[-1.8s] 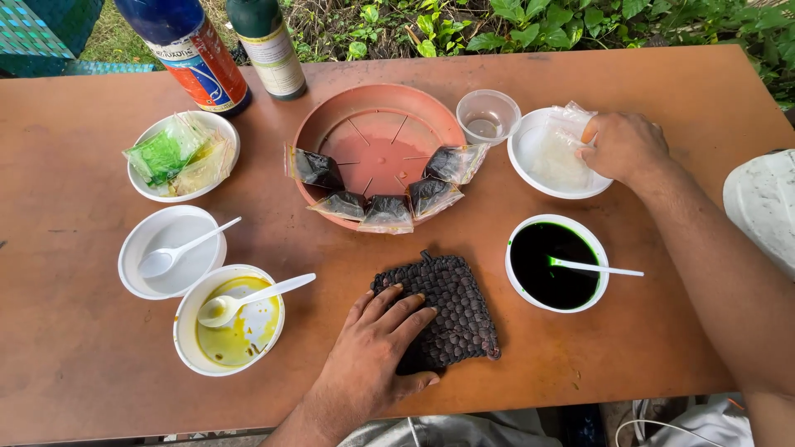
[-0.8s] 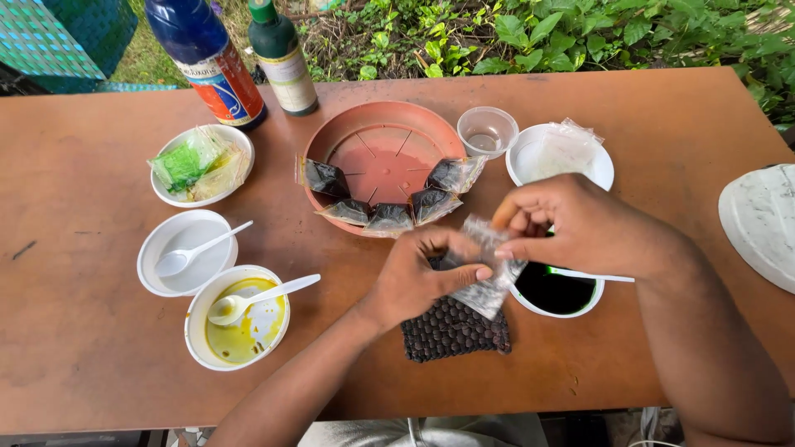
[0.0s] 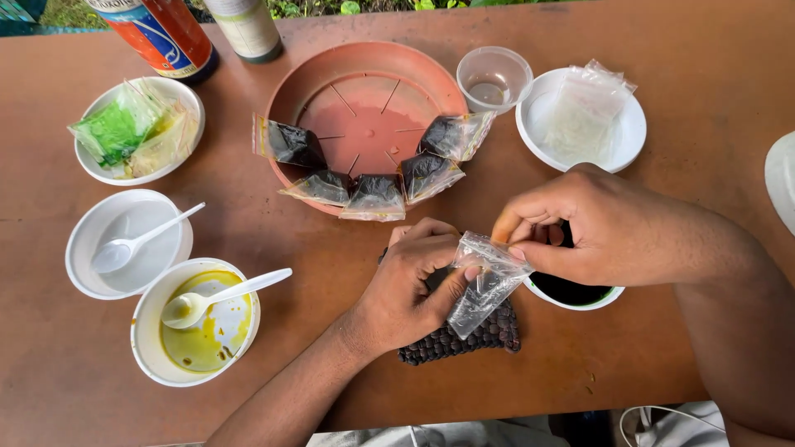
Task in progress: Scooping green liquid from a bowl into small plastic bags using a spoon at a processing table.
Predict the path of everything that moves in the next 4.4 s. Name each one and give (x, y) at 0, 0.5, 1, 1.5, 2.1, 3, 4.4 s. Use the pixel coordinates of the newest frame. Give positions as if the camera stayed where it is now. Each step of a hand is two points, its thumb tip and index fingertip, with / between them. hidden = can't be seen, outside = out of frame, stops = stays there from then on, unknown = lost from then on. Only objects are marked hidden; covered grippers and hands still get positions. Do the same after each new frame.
small clear zip bag: (484, 284) (463, 272) (460, 283) (469, 286) (468, 307) (473, 291) (515, 260)
green-stained white plastic spoon: (628, 268) (628, 268) (628, 268) hidden hidden (598, 257) (588, 217)
left hand: (478, 267)/(485, 271) (514, 307)/(462, 218) (493, 296)/(448, 258) (511, 314)/(459, 259) (510, 347)/(462, 285) (511, 328)/(470, 263) (562, 301)/(506, 241)
right hand: (520, 251)/(502, 261) (465, 265)/(484, 265) (466, 289)/(482, 285) (476, 271)/(502, 281) (469, 321)/(494, 280) (629, 279)/(634, 256) (638, 175)/(606, 183)

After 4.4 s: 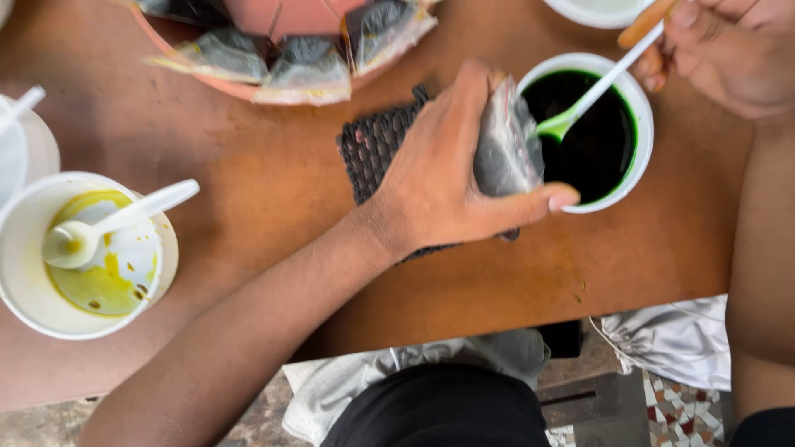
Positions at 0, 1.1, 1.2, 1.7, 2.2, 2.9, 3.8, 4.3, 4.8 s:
green-stained white plastic spoon: (599, 87) (617, 66) (622, 64) (641, 55) (608, 106) (662, 39) (620, 61) (622, 67) (632, 64)
left hand: (572, 198)/(496, 115) (553, 185)/(497, 117) (557, 185)/(496, 119) (556, 180)/(499, 119) (560, 182)/(496, 115) (558, 169)/(495, 113) stops
right hand: (680, 15)/(630, 35) outside/(670, 2) outside outside (794, 79)/(722, 86) outside outside outside/(659, 12) outside/(668, 6)

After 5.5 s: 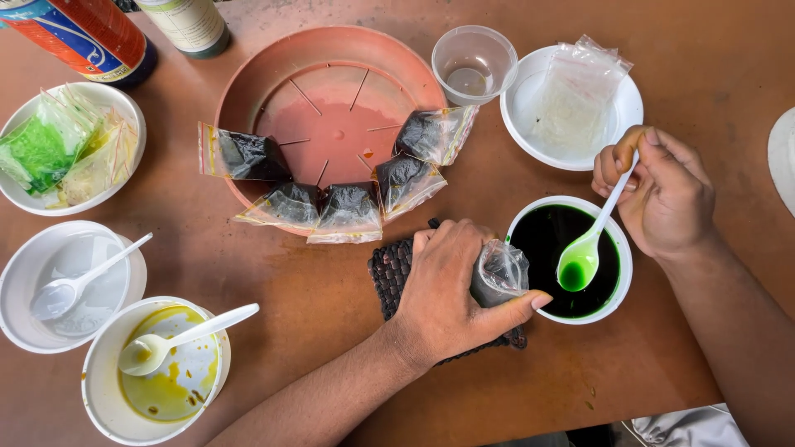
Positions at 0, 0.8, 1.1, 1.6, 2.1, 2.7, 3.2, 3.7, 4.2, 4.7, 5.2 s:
green-stained white plastic spoon: (600, 221) (613, 220) (612, 222) (599, 220) (580, 237) (576, 239) (606, 206) (589, 212) (598, 229) (611, 226) (614, 220)
right hand: (645, 131)/(627, 172) (674, 125)/(650, 169) (690, 120)/(656, 164) (709, 144)/(667, 179) (699, 182)/(647, 202) (689, 184)/(641, 200) (705, 114)/(661, 160) (660, 122)/(626, 165) (626, 134)/(610, 179) (651, 123)/(634, 176) (682, 119)/(655, 173)

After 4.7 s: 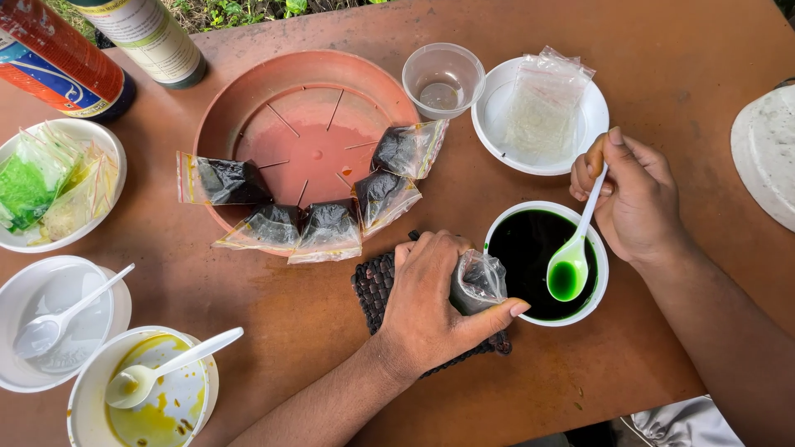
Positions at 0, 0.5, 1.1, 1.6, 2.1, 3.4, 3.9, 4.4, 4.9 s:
green-stained white plastic spoon: (583, 228) (584, 223) (551, 229) (544, 233) (542, 248) (566, 231) (577, 243) (573, 234) (573, 228)
right hand: (610, 128)/(600, 179) (636, 123)/(617, 175) (638, 153)/(607, 189) (638, 175)/(595, 201) (637, 220)/(577, 220) (594, 136)/(572, 182) (579, 145)/(577, 199) (606, 134)/(593, 184) (653, 130)/(618, 185)

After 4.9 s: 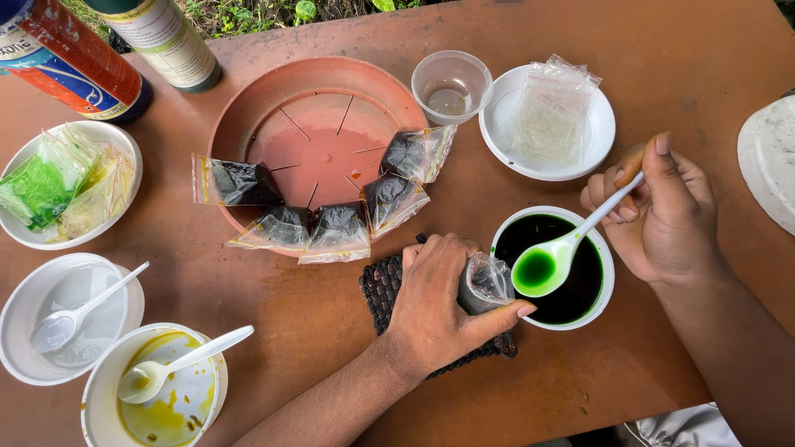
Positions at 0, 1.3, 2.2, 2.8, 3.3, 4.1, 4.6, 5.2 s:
green-stained white plastic spoon: (580, 232) (565, 235) (576, 240) (578, 246) (583, 245) (585, 230) (572, 231) (527, 299)
right hand: (661, 137)/(626, 190) (646, 198)/(600, 198) (587, 168)/(564, 189) (581, 176)/(562, 201) (584, 169)/(574, 198) (642, 146)/(619, 185) (653, 167)/(614, 196) (578, 325)/(539, 300)

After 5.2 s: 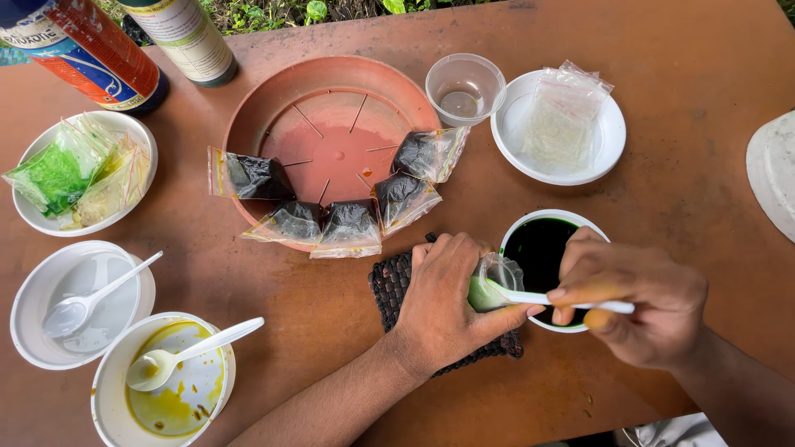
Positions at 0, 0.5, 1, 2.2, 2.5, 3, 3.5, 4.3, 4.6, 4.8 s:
green-stained white plastic spoon: (540, 298) (593, 244) (588, 234) (592, 250) (596, 249) (599, 235) (580, 271) (578, 226) (575, 236) (578, 244)
right hand: (592, 325)/(551, 300) (685, 206)/(634, 218) (640, 150)/(610, 191) (597, 174)/(587, 215) (604, 164)/(599, 210) (684, 157)/(649, 202) (668, 271)/(629, 260) (631, 150)/(602, 190) (607, 162)/(583, 205) (596, 169)/(581, 212)

